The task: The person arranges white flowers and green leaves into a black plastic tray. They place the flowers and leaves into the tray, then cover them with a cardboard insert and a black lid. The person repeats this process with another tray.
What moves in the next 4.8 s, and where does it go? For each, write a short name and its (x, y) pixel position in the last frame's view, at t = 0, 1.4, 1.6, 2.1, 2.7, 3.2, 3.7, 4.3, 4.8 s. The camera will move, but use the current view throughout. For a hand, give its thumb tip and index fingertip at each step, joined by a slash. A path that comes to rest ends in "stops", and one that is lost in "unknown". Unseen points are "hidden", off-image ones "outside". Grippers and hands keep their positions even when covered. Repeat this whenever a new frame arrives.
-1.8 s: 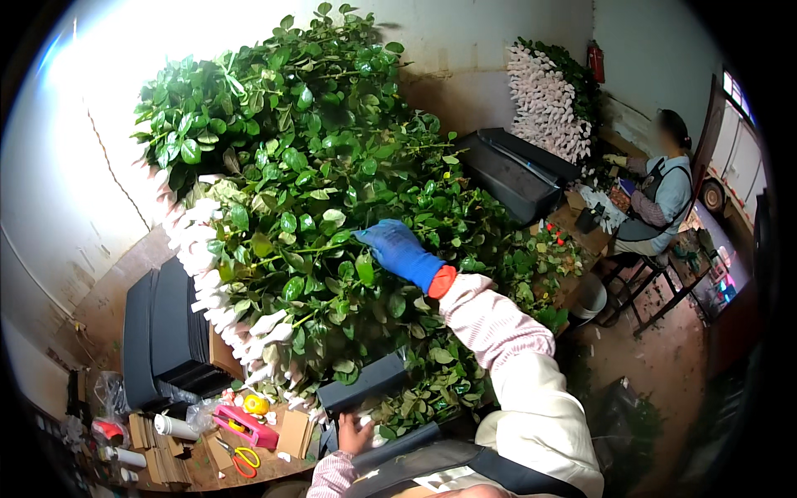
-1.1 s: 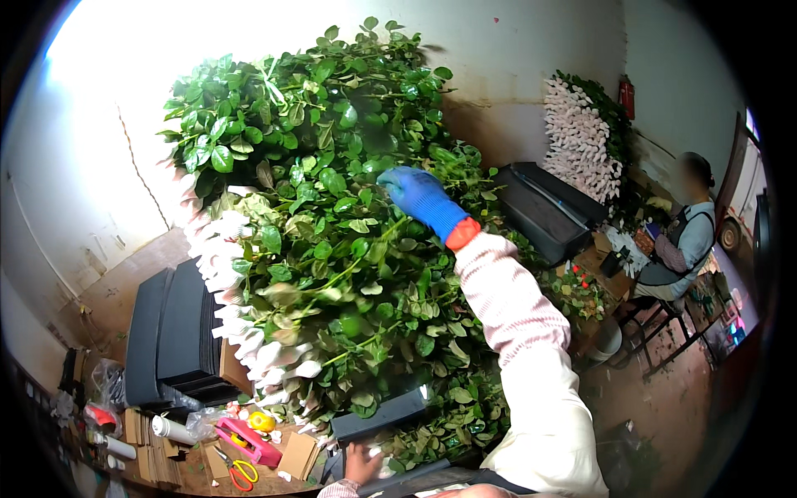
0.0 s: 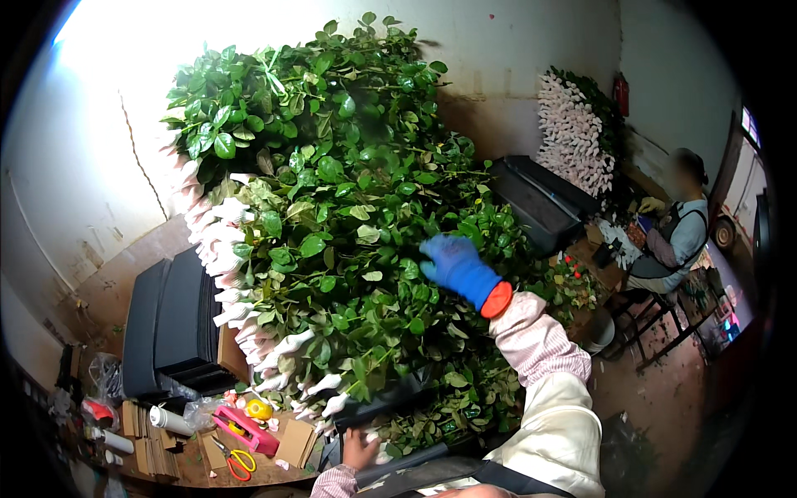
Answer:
white-budded rose stem: hidden (440, 415) (443, 392) (404, 412) (402, 419) hidden hidden hidden hidden
white mesh bud sleeves: hidden hidden hidden hidden (352, 433) (350, 440) (368, 447) (358, 461) (348, 482)
left hand: (379, 441)/(364, 433) (385, 444)/(372, 433) (383, 443)/(370, 426) (385, 439)/(374, 426) (338, 434)/(347, 431) (353, 432)/(358, 440) (377, 446)/(373, 452) (364, 453)/(358, 458) (350, 470)/(344, 474)
right hand: (424, 265)/(426, 252) (511, 361)/(485, 355) (485, 378)/(473, 370) (401, 417)/(401, 405) (408, 423)/(410, 413) (406, 430)/(406, 420) (409, 431)/(413, 422) (404, 438)/(408, 429) (397, 442)/(393, 423)

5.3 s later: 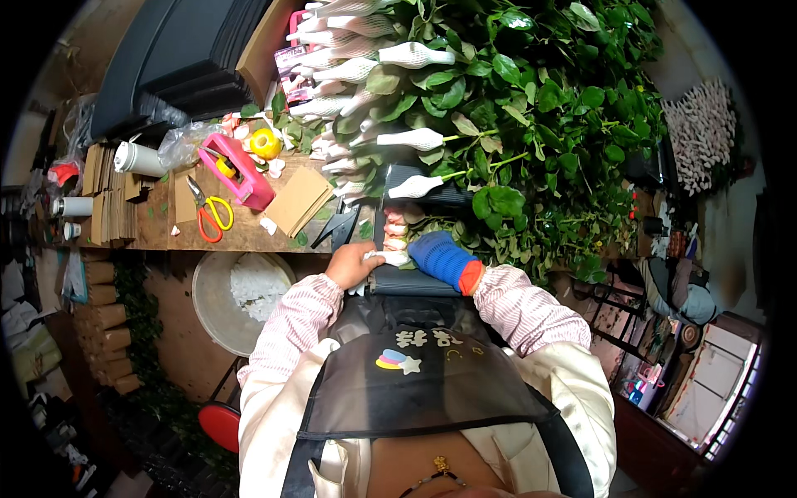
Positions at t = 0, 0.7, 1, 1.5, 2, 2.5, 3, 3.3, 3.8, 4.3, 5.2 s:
left hand: (381, 262)/(375, 256) (401, 260)/(382, 212) (397, 265)/(385, 214) (399, 247)/(386, 217) (402, 238)/(390, 225) (401, 234)/(384, 211) (401, 228)/(383, 216) (400, 225)/(385, 214) (399, 225)/(384, 219) (399, 220)/(382, 207) (172, 59)/(169, 57)
right hand: (418, 255)/(422, 254) (412, 257)/(417, 253) (411, 249)/(413, 238) (414, 241)/(416, 233) (413, 235)/(420, 221) (413, 230)/(423, 225) (409, 223)/(422, 223) (407, 229)/(418, 224) (404, 219)/(410, 217) (406, 221)/(411, 220) (425, 266)/(425, 236)

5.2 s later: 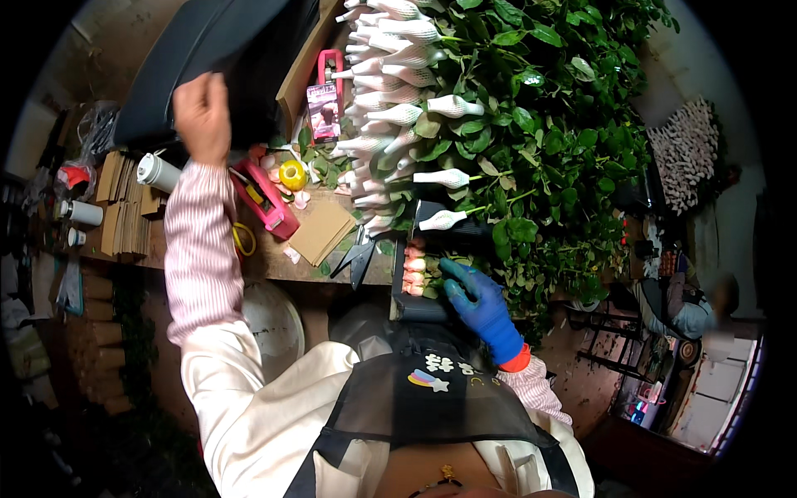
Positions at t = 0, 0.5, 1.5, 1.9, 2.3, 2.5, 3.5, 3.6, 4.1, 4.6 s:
black corrugated sheet: (237, 56) (441, 170) (485, 181) (459, 231) (463, 220) (456, 218) (469, 229) stops
brown cardboard insert: (320, 230) (320, 230) (320, 230) (320, 230) (311, 229) (313, 233) (433, 263) (428, 268) (415, 266) (440, 269)
left hand: (219, 78)/(214, 76) (406, 273)/(387, 249) (432, 282)/(442, 252) (437, 283)/(436, 256) (437, 281)/(439, 254) (439, 283)/(442, 255) (427, 278)/(435, 262) (426, 281)/(433, 262) (396, 273)/(402, 252) (407, 276)/(412, 271)
right hand: (448, 289)/(446, 263) (484, 256)/(482, 249) (448, 298)/(436, 289) (424, 236)/(425, 214) (333, 253)/(314, 233) (326, 241)/(318, 231) (451, 264)/(449, 267) (446, 266)/(445, 270) (429, 265)/(432, 275) (479, 248)/(475, 227)

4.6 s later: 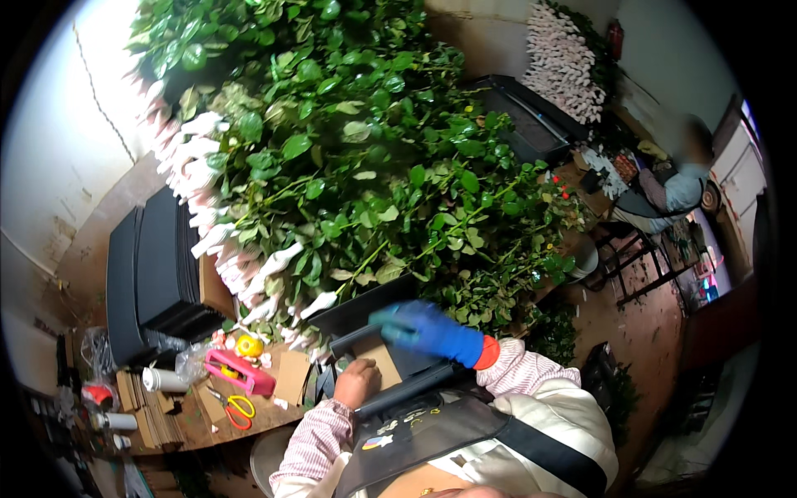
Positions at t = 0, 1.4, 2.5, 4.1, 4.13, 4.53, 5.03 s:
white-budded rose stem: (380, 249) (416, 335) (444, 351) stops
small bunch of white-budded roses: hidden hidden (373, 208) (306, 228) (301, 262) (388, 303) (397, 309)
left hand: (374, 376)/(376, 370) (381, 381)/(370, 354) (380, 389)/(378, 378) (384, 387)/(380, 377) (383, 388)/(380, 378) (383, 390)/(380, 380) (372, 380)/(373, 371)
right hand: (390, 333)/(376, 320) (464, 311)/(439, 309) (402, 213)/(391, 197) (347, 225)/(317, 219) (346, 242)/(318, 236) (411, 280)/(395, 270) (434, 302)/(408, 285)

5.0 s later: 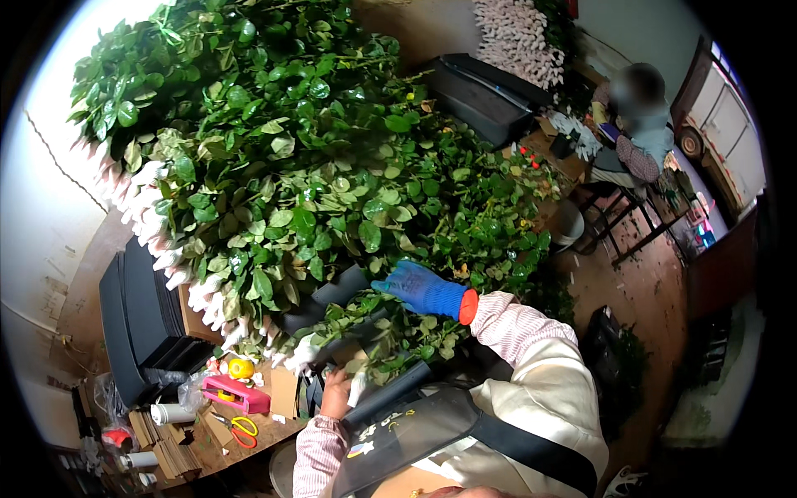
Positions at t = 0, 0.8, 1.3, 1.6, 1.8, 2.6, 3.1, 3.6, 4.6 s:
small bunch of white-budded roses: (367, 314) (385, 288) (306, 243) (190, 96) (211, 109) (229, 109) (229, 109) (229, 109) hidden
white-budded rose stem: hidden hidden hidden hidden hidden (242, 198) (266, 233) (314, 270) hidden
left hand: (360, 385)/(360, 376) (370, 391)/(364, 380) (371, 392)/(367, 382) (373, 392)/(368, 382) (373, 393)/(369, 384) (372, 392)/(367, 383) (374, 389)/(369, 379) stops
right hand: (406, 301)/(376, 288) (434, 268)/(411, 255) (361, 211)/(327, 202) (243, 74)/(229, 72) (244, 98)/(227, 80) (277, 189)/(266, 176) (291, 232)/(281, 214) (354, 272)/(319, 255) (300, 179)/(291, 174)

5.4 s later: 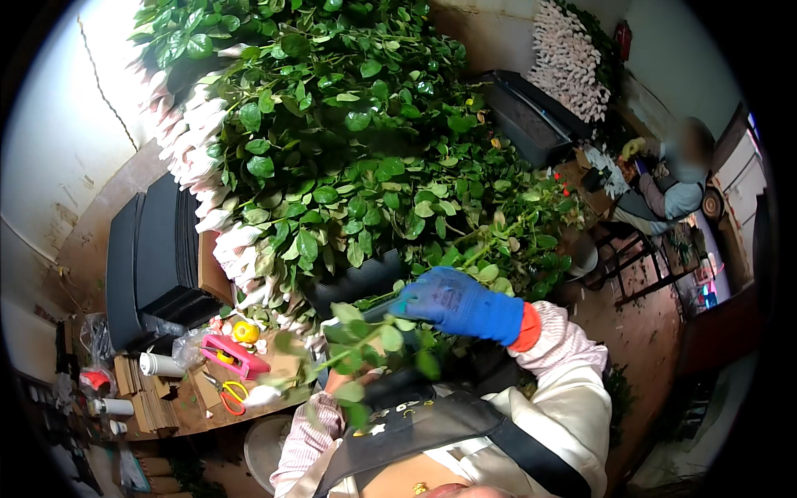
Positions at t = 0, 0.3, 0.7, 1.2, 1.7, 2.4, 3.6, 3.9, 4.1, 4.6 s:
white-budded rose stem: (389, 321) (457, 314) (442, 332) (442, 332) (442, 332) (442, 332) hidden hidden hidden hidden
white-budded rose stem: hidden hidden hidden (329, 198) (343, 193) (314, 140) (439, 324) (439, 324) (439, 324) hidden
white-budded rose stem: hidden hidden hidden hidden hidden hidden (360, 187) (357, 181) (355, 197) (429, 321)
left hand: (375, 378)/(372, 358) (380, 377)/(367, 343) (377, 377)/(363, 346) (381, 378)/(375, 356) (381, 364)/(377, 353) (377, 364)/(369, 357) (372, 369)/(365, 348) (372, 368)/(366, 348) (371, 362)/(367, 345) (362, 355)/(354, 337)
right hand: (428, 308)/(398, 305) (467, 313)/(459, 309) (422, 253)/(421, 243) (367, 193)/(354, 174) (388, 198)/(378, 182) (357, 137)/(356, 124) (411, 187)/(408, 174) (416, 177)/(412, 162) (422, 181)/(416, 167) (483, 284)/(463, 278)

